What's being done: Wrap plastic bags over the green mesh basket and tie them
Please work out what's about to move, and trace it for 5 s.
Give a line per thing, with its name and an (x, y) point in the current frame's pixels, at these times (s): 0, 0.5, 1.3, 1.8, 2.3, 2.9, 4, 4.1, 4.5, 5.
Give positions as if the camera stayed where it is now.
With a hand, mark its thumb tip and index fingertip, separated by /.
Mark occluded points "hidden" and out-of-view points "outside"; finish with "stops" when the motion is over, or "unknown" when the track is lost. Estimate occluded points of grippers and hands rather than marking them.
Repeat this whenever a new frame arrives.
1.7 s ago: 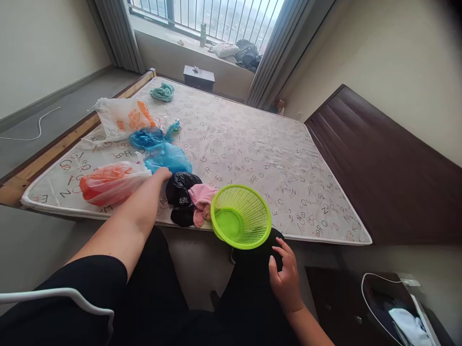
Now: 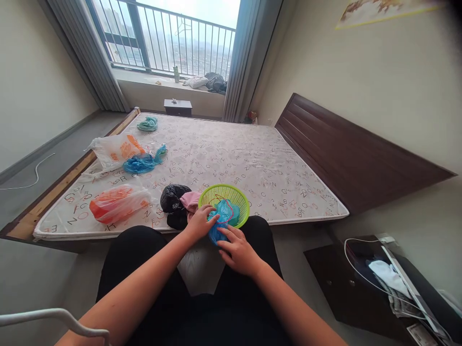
blue plastic bag with red drawstring: (222, 220) (229, 224) (226, 226) (229, 224) (226, 217) (214, 221) (211, 218) (210, 214) (207, 214) (205, 218)
left hand: (218, 214)/(217, 209) (217, 225)/(219, 223) (218, 221)/(220, 217) (214, 212)/(218, 208) (219, 213)/(219, 203) (208, 202)/(216, 203) (178, 186)/(194, 188) (176, 187)/(191, 187) (172, 183)/(188, 189) (211, 203)/(219, 208)
right hand: (222, 251)/(216, 245) (233, 221)/(234, 211) (228, 209)/(227, 208) (243, 196)/(241, 194) (200, 267)/(188, 271) (221, 212)/(218, 208) (233, 199)/(234, 202) (245, 190)/(246, 193) (252, 194)/(251, 192) (217, 201)/(216, 199)

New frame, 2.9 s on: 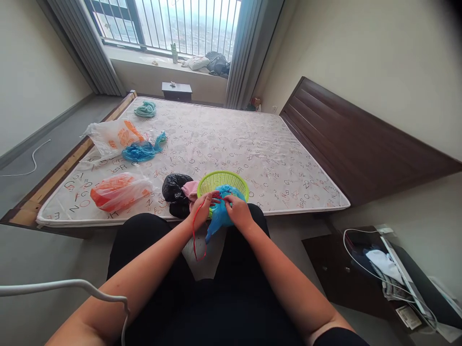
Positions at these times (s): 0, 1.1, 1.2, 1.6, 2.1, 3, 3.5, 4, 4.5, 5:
blue plastic bag with red drawstring: (222, 211) (222, 208) (222, 205) (220, 205) (218, 209) (222, 197) (221, 200) (219, 202) (224, 204) (224, 206)
left hand: (212, 191)/(220, 193) (180, 175)/(197, 178) (179, 176)/(194, 176) (174, 172)/(191, 178) (215, 193)/(223, 198) (217, 205)/(215, 203) (220, 199)/(224, 197) (223, 205)/(230, 205) (176, 171)/(178, 181) (215, 195)/(217, 189)
right hand: (225, 202)/(222, 198) (239, 189)/(239, 192) (252, 180)/(251, 183) (259, 184)/(257, 182) (221, 191)/(220, 189) (218, 204)/(213, 203) (219, 200)/(217, 199) (233, 194)/(234, 197) (253, 190)/(254, 193) (236, 198)/(235, 199)

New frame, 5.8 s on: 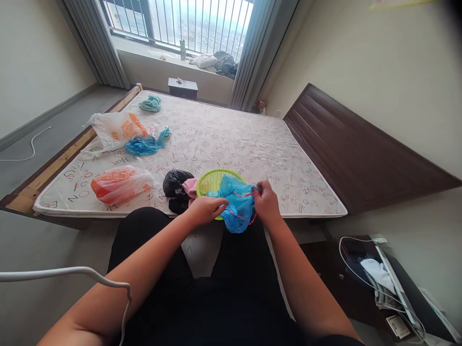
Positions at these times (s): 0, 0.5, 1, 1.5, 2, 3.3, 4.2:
blue plastic bag with red drawstring: (237, 204) (231, 210) (233, 192) (228, 194) (226, 195) (223, 205) (217, 198)
left hand: (225, 208)/(227, 207) (227, 198)/(215, 174) (188, 185)/(193, 173) (209, 185)/(208, 181) (209, 185)/(212, 186) (216, 193)/(211, 200) (210, 185)/(210, 184)
right hand: (254, 188)/(255, 189) (248, 194)/(250, 189) (273, 194)/(271, 189) (251, 186)/(252, 182) (250, 190)/(249, 183) (233, 193)/(229, 193) (228, 193)/(226, 182)

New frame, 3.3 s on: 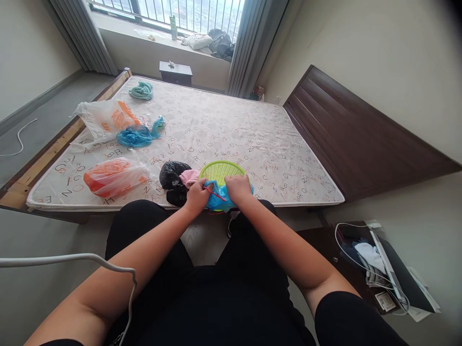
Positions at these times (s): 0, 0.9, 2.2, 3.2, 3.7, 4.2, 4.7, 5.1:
green mesh basket: (223, 185) (223, 185) (223, 185) (226, 194) (226, 199) (223, 200) (218, 200) (218, 203)
blue plastic bag with red drawstring: (221, 196) (214, 189) (223, 188) (222, 198) (224, 200) stops
left hand: (213, 184)/(208, 190) (206, 176)/(207, 175) (196, 176)/(196, 173) (203, 173)/(203, 172) (202, 179)/(202, 179) (206, 179)/(205, 178) (207, 182)/(208, 173) (222, 206)/(221, 205)
right hand: (231, 183)/(226, 183) (225, 184)/(223, 172) (251, 177)/(253, 172) (234, 175)/(236, 176) (238, 175)/(241, 175) (247, 183)/(246, 181) (243, 192)/(241, 185) (242, 193)/(238, 185)

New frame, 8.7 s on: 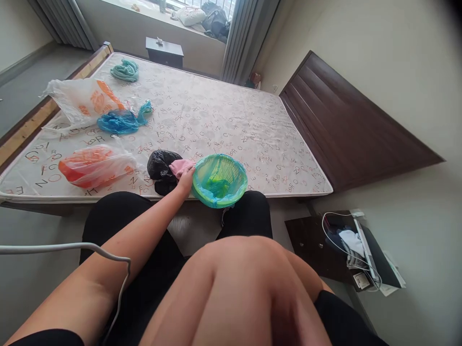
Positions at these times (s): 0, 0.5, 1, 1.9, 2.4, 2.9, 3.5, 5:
green mesh basket: hidden hidden (220, 180) (220, 180) (220, 180) (220, 180) (220, 180) (212, 188)
blue plastic bag with red drawstring: hidden hidden (221, 178) (221, 178) (221, 178) (221, 178) (221, 178) (215, 186)
black plastic bag: (162, 169) (162, 169) (162, 169) hidden hidden (210, 195) (210, 191) (218, 185)

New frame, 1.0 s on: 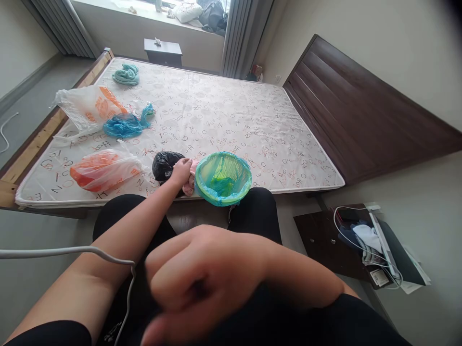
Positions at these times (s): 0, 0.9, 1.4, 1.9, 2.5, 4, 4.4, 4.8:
green mesh basket: (224, 179) (224, 179) (224, 179) (224, 179) (224, 179) (215, 186) (220, 180) (223, 181)
black plastic bag: (166, 167) hidden hidden (213, 194) (213, 190) (220, 183) stops
right hand: (184, 280)/(195, 261) (226, 215)/(235, 221) (221, 212)/(225, 217) (228, 197)/(222, 187) (203, 215)/(203, 203) (235, 174)/(233, 171) (246, 172)/(247, 172) unknown

